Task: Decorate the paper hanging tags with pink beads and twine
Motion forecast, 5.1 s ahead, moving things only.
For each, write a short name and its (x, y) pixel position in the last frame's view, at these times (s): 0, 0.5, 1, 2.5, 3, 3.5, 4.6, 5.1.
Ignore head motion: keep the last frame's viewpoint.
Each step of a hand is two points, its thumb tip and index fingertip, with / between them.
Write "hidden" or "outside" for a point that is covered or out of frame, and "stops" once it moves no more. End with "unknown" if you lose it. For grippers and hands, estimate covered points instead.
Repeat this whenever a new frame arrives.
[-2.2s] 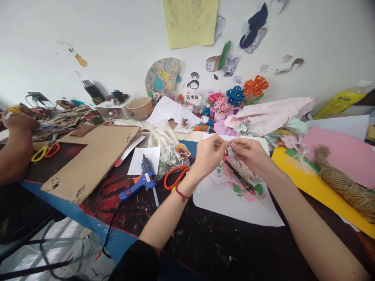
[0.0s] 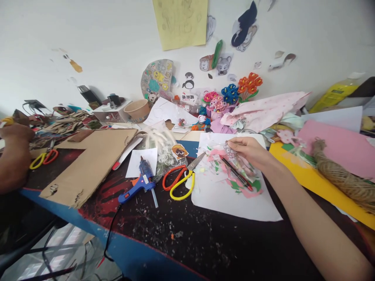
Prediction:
cartoon paper tag with twine loop: (229, 150) (232, 147) (236, 144) hidden hidden hidden (342, 265) (343, 259)
right hand: (228, 144)/(227, 146) (231, 141)/(230, 141) (235, 137)/(235, 136) unknown

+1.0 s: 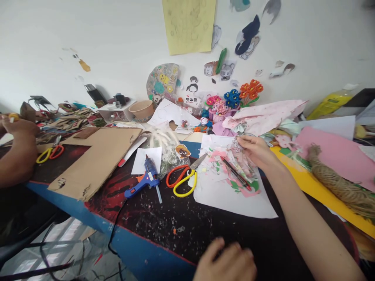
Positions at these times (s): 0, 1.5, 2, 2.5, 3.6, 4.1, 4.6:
cartoon paper tag with twine loop: (237, 146) hidden hidden hidden (331, 260) (332, 255) (330, 254)

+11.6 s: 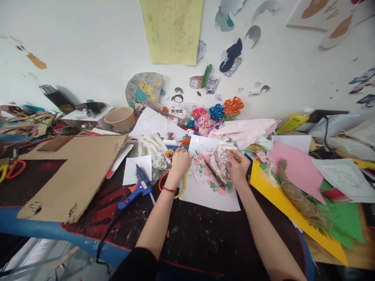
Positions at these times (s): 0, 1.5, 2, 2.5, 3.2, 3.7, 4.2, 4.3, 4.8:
cartoon paper tag with twine loop: hidden (201, 161) (203, 161) (203, 163) (217, 154) (217, 154) (218, 154) (217, 154) (212, 156)
short piece of pale twine: hidden hidden hidden hidden hidden hidden (194, 158) (194, 157) (199, 150)
left hand: (191, 157)/(188, 151) (199, 154)/(201, 154) (201, 159)/(202, 156) (189, 152)/(192, 154) (197, 164)/(195, 166) (192, 166)/(194, 166) (193, 163)/(190, 168) (195, 158)/(191, 165) (202, 149)/(199, 150)

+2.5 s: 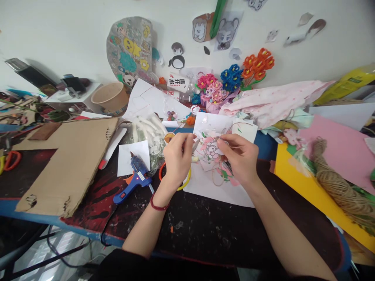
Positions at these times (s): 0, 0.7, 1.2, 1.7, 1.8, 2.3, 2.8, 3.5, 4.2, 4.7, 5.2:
cartoon paper tag with twine loop: (212, 150) (232, 136) (231, 137) (232, 136) (231, 137) (224, 140) (220, 147) (222, 148) (221, 149) (225, 143) (228, 147)
short piece of pale twine: hidden hidden hidden (200, 144) (200, 143) (206, 133) (205, 138) (195, 168) (201, 183) (221, 157) (222, 164)
left hand: (192, 136)/(197, 139) (204, 151)/(202, 153) (197, 152)/(200, 153) (198, 150)/(194, 156) (200, 144)/(196, 152) (211, 132)/(206, 133) (216, 141)/(215, 141) (219, 152)/(222, 150) (217, 153)/(222, 156) (223, 154)/(221, 162) (235, 179)/(226, 184)
right hand: (218, 141)/(220, 139) (238, 129)/(238, 129) (237, 130)/(236, 129) (238, 129)/(238, 129) (238, 130)/(237, 129) (229, 133)/(229, 132) (224, 144)/(223, 142) (224, 150)/(225, 146) (224, 150)/(224, 148) (233, 136)/(234, 136) (231, 138)/(228, 138)

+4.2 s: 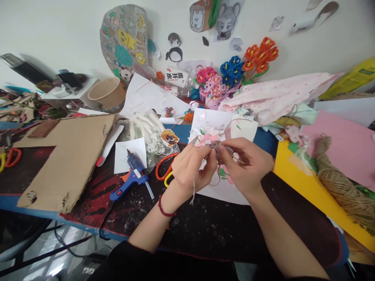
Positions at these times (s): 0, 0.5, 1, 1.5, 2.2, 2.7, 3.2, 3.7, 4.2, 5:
cartoon paper tag with twine loop: (216, 147) (222, 141) (224, 145) (231, 133) (218, 140) (240, 129) (217, 141) (210, 145) (215, 145) (217, 145)
short piece of pale twine: (195, 183) (216, 156) (217, 163) (224, 151) (204, 153) (199, 134) (178, 133) (197, 177) (200, 195) (218, 155)
left hand: (212, 152)/(216, 155) (219, 152)/(216, 160) (231, 179)/(221, 183) (228, 156)/(233, 149) (206, 146)/(211, 141) (200, 138)/(199, 137) (191, 129)/(190, 132) (209, 154)/(208, 151) (217, 155)/(216, 156) (214, 155)/(216, 162)
right hand: (219, 148)/(219, 146) (230, 133)/(231, 134) (227, 136)/(225, 135) (238, 127)/(233, 127) (227, 133)/(224, 133) (252, 124)/(249, 125) (225, 137)/(226, 136) (219, 148)/(219, 144) (224, 150)/(221, 146) (225, 152)/(224, 143)

